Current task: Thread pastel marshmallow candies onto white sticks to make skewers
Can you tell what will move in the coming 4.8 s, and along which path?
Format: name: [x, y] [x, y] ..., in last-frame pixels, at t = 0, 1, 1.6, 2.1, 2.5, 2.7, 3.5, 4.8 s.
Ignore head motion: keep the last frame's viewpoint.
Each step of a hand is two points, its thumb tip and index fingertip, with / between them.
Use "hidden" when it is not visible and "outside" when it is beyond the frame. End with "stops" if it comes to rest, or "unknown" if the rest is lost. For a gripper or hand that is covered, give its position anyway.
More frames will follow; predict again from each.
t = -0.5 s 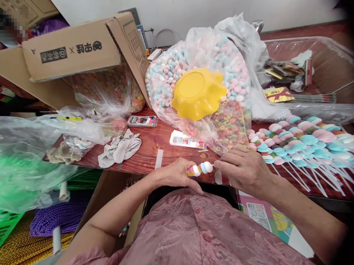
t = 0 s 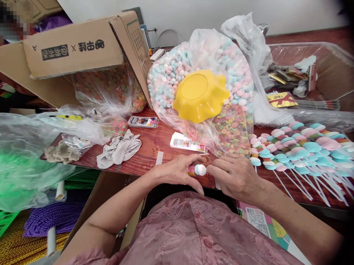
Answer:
left hand: [205, 194]/[206, 170] [193, 165]/[188, 165] [199, 173]/[190, 169] [202, 171]/[193, 166] [207, 185]/[192, 176] [208, 190]/[199, 179] stops
right hand: [214, 170]/[211, 175] [216, 163]/[216, 170] [220, 161]/[220, 168] [215, 164]/[211, 169] [214, 167]/[217, 175] [214, 173]/[217, 180] [223, 165]/[216, 168] unknown

